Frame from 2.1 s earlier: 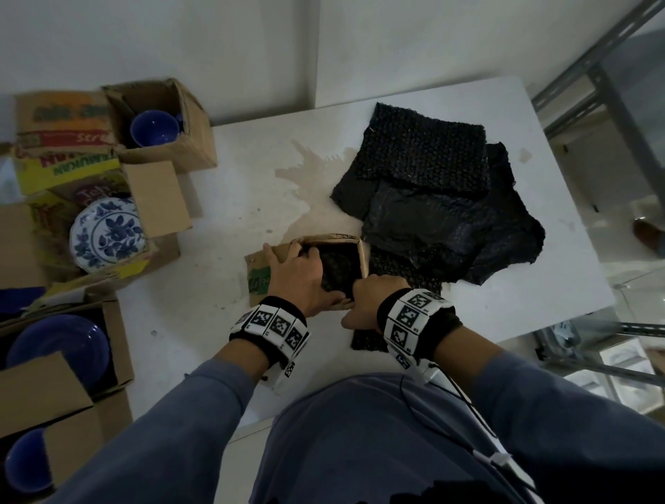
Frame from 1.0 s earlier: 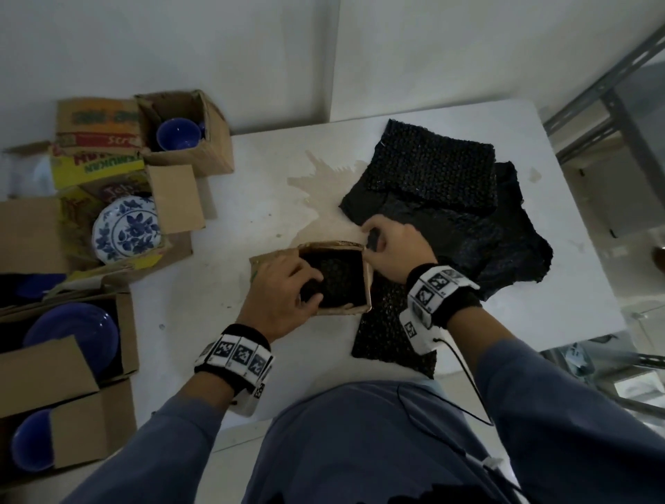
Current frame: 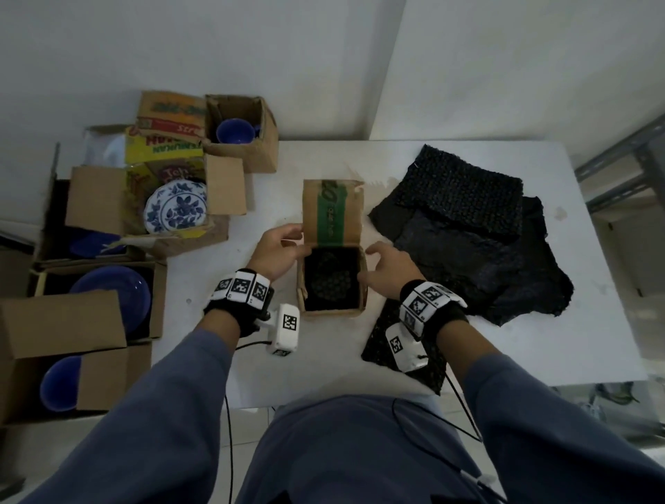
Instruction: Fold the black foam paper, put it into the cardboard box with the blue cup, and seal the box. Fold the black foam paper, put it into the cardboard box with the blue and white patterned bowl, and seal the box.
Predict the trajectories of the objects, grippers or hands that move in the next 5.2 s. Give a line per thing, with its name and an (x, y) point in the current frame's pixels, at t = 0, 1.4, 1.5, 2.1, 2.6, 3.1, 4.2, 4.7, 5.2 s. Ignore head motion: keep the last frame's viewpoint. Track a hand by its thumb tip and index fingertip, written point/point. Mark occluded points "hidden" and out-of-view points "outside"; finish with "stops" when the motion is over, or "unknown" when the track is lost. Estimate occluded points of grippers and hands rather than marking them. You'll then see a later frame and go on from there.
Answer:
small cardboard box with green-striped flap: (332, 270) (330, 283) (327, 284) (329, 281) (328, 283) (327, 264) (343, 130) stops
left hand: (310, 249)/(312, 233) (325, 320)/(288, 310) (320, 318)/(284, 308) (344, 323)/(310, 272) (342, 317)/(285, 263) (331, 300)/(305, 268) (327, 273)/(284, 227) (321, 274)/(284, 227) unknown
right hand: (356, 275)/(365, 255) (337, 320)/(335, 268) (338, 320)/(336, 266) (340, 322)/(337, 264) (344, 325)/(339, 270) (344, 301)/(338, 252) (358, 158)/(346, 121) (331, 176)/(329, 155) unknown

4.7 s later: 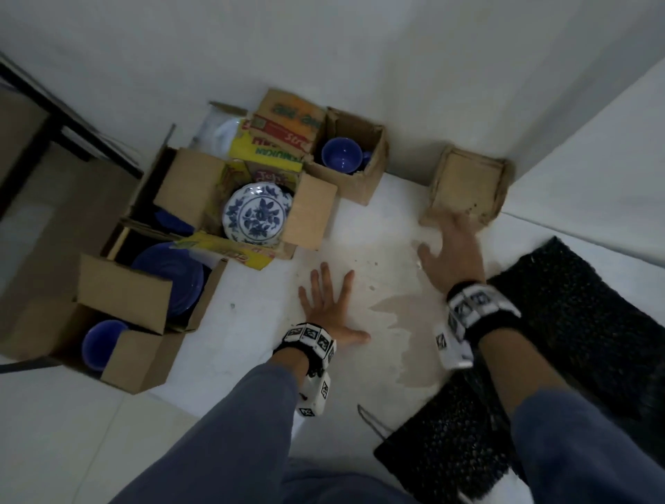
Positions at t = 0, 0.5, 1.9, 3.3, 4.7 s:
yellow-flapped cardboard box with patterned bowl: (253, 210) hidden hidden (393, 396) (393, 396)
smooth black foam paper sheet: (531, 386) (531, 386) (531, 386) (603, 342) (552, 169)

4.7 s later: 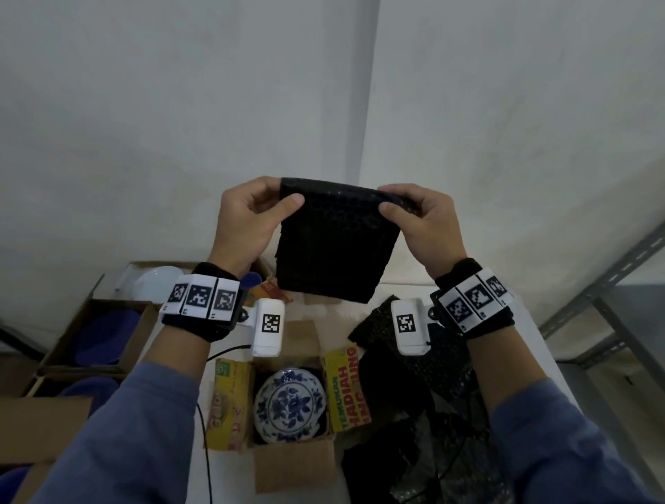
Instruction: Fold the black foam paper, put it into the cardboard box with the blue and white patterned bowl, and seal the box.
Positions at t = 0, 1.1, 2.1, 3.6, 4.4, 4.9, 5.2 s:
smooth black foam paper sheet: (335, 239) (300, 398) (291, 391) (289, 397) stops
left hand: (296, 199)/(297, 188) (276, 410)/(267, 346) (281, 415)/(291, 376) (309, 414)/(314, 368) (309, 401)/(315, 372) (284, 394)/(284, 381) (281, 387)/(279, 370)
right hand: (383, 207)/(378, 194) (328, 384)/(337, 361) (313, 395)/(303, 361) (323, 415)/(320, 381) (322, 417)/(322, 383) (290, 395)/(295, 373) (288, 400)/(298, 366)

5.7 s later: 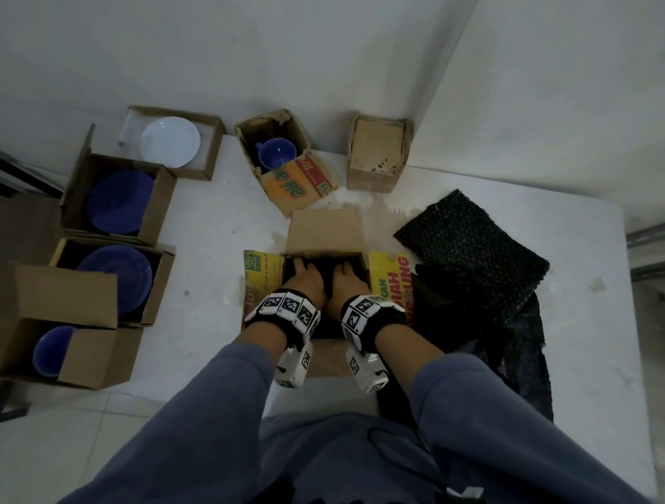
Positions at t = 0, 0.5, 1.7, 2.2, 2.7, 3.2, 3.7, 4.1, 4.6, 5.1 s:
yellow-flapped cardboard box with patterned bowl: (326, 294) (326, 294) (311, 315) (296, 317) (301, 317) (301, 317) (301, 317) (306, 303) (312, 305) (312, 305)
smooth black foam paper sheet: (326, 291) (326, 289) (310, 325) (291, 329) (299, 324) (298, 316) (297, 313) (302, 300) (305, 297) (309, 296)
left hand: (317, 287)/(306, 270) (316, 279)/(307, 266) (270, 324)/(278, 304) (250, 301)/(260, 288) (292, 339)/(298, 319) (299, 320)/(283, 294) (289, 320)/(283, 294) (286, 323)/(281, 286) (307, 324)/(299, 283) (314, 331)/(306, 274)
right hand: (323, 299)/(338, 268) (321, 289)/(344, 256) (347, 320)/(353, 323) (326, 351)/(336, 349) (320, 337)/(322, 331) (313, 319)/(316, 303) (302, 321)/(297, 289) (306, 325)/(318, 286) (315, 311)/(326, 291) (314, 315)/(326, 301)

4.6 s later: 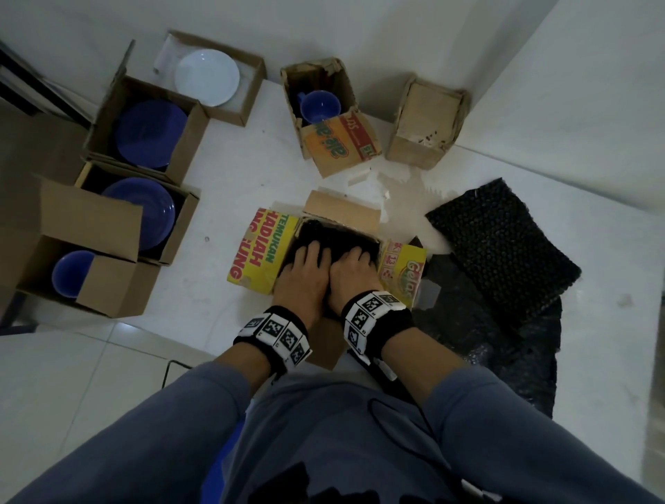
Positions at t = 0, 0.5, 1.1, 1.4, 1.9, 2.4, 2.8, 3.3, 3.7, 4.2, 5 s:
left hand: (325, 289)/(324, 247) (331, 297)/(332, 239) (323, 290)/(323, 241) (330, 288)/(317, 237) (322, 270)/(323, 245) (320, 287)/(338, 237) (321, 284)/(340, 235) (330, 300)/(340, 275) (293, 363)/(330, 325) (305, 326)/(318, 314) (310, 300)/(311, 232)
right hand: (336, 278)/(350, 260) (335, 282)/(348, 270) (331, 280)/(360, 248) (335, 274)/(364, 247) (336, 276)/(352, 255) (343, 276)/(345, 241) (343, 268)/(345, 238) (342, 287)/(343, 268) (386, 310)/(387, 303) (404, 309)/(420, 310) (380, 314)/(392, 309)

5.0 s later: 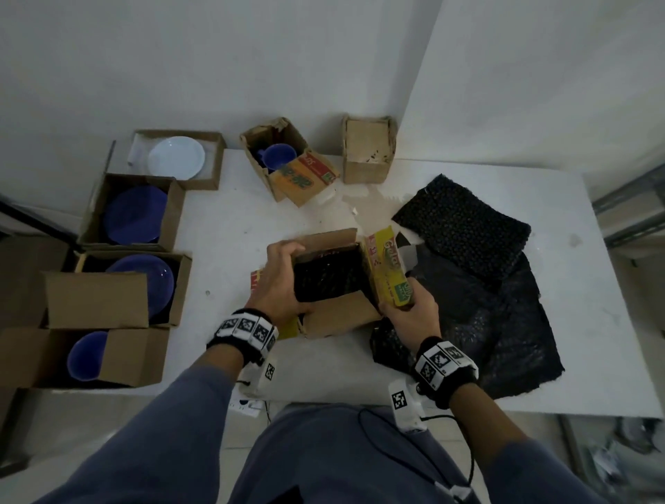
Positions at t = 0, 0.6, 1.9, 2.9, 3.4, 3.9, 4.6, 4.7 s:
yellow-flapped cardboard box with patterned bowl: (332, 281) (327, 292) (330, 289) (325, 277) (337, 260) (351, 236) (303, 189) (300, 171)
orange-flapped cardboard box with blue cup: (281, 159) (281, 159) (281, 159) (281, 159) (281, 159) (282, 157) (224, 207) (226, 205)
left hand: (318, 310)/(302, 250) (307, 311)/(298, 276) (325, 326)/(316, 303) (325, 314)/(322, 295) (301, 266)/(309, 262) (277, 191)/(281, 168) (248, 217)/(238, 220) (253, 214)/(245, 214)
right hand: (381, 303)/(390, 295) (369, 319)/(365, 300) (348, 321)/(354, 303) (357, 311)/(354, 283) (334, 307)/(337, 258) (338, 286)/(343, 228) (312, 239)/(295, 191) (310, 220)/(292, 174)

